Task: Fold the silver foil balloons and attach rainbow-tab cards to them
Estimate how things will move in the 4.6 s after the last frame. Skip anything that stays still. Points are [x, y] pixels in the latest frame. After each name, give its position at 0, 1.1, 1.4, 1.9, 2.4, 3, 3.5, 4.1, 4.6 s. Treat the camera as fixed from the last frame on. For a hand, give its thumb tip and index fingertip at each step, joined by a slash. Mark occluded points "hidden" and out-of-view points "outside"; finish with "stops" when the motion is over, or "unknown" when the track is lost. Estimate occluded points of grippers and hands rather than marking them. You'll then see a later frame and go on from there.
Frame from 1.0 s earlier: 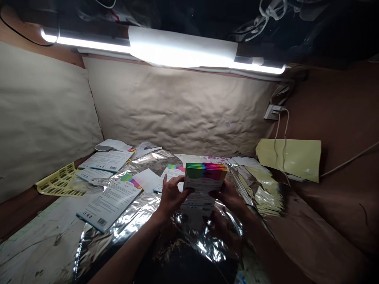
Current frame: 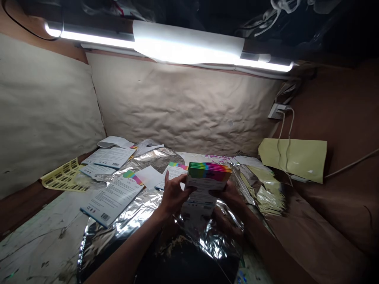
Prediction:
thick stack of rainbow-tab cards: [205, 186] [213, 180] [204, 186] [201, 189] [200, 192] stops
white paper strip: hidden [188, 160] [178, 170] [200, 189] [200, 191] stops
left hand: [195, 187]/[196, 180] [170, 168]/[176, 169] [174, 170]/[189, 179] [196, 187]/[196, 183] [199, 192]/[197, 187] [198, 191]/[195, 187] [199, 190]/[197, 185] [198, 195]/[197, 189] [199, 194]/[198, 186]
right hand: [210, 195]/[211, 181] [217, 185]/[215, 174] [211, 188]/[208, 179] [206, 191]/[207, 181] [201, 192]/[206, 180] [208, 191]/[205, 177] [205, 188]/[204, 178] [206, 192]/[202, 184] [203, 191]/[202, 185]

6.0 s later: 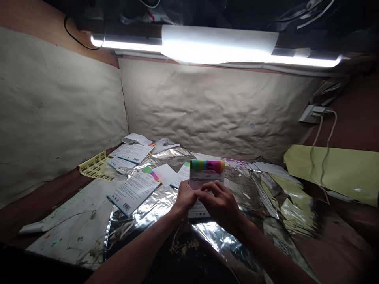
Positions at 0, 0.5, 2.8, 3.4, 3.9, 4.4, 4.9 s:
thick stack of rainbow-tab cards: [206, 188] [203, 188] [8, 243] hidden hidden hidden hidden
small pile of rainbow-tab cards: [135, 191] [135, 191] [135, 191] [135, 191] [135, 191] [138, 190] [112, 200]
rainbow-tab card: [182, 175] [182, 175] [182, 175] [182, 178] [182, 180] [188, 178] [145, 177]
left hand: [211, 188]/[208, 184] [207, 184]/[203, 180] outside unknown
right hand: [204, 196]/[195, 194] [215, 181]/[215, 183] unknown

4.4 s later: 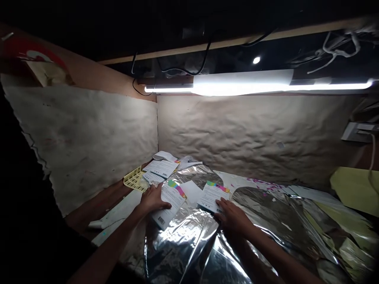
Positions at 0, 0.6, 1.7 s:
small pile of rainbow-tab cards: [168, 204] [149, 209] [115, 209]
rainbow-tab card: [214, 197] [176, 192] [124, 201]
large silver foil balloon: [198, 235] [198, 235] [194, 228]
left hand: [170, 207]/[164, 184] [149, 190]/[153, 200] [156, 232]/[157, 216]
right hand: [217, 215]/[217, 202] [183, 206]/[177, 197] unknown

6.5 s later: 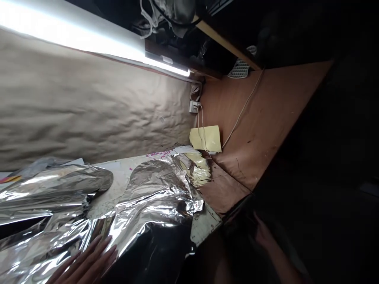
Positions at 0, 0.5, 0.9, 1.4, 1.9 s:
crinkled silver foil balloon: [236, 217] [239, 216] [238, 208] [235, 194] [223, 186]

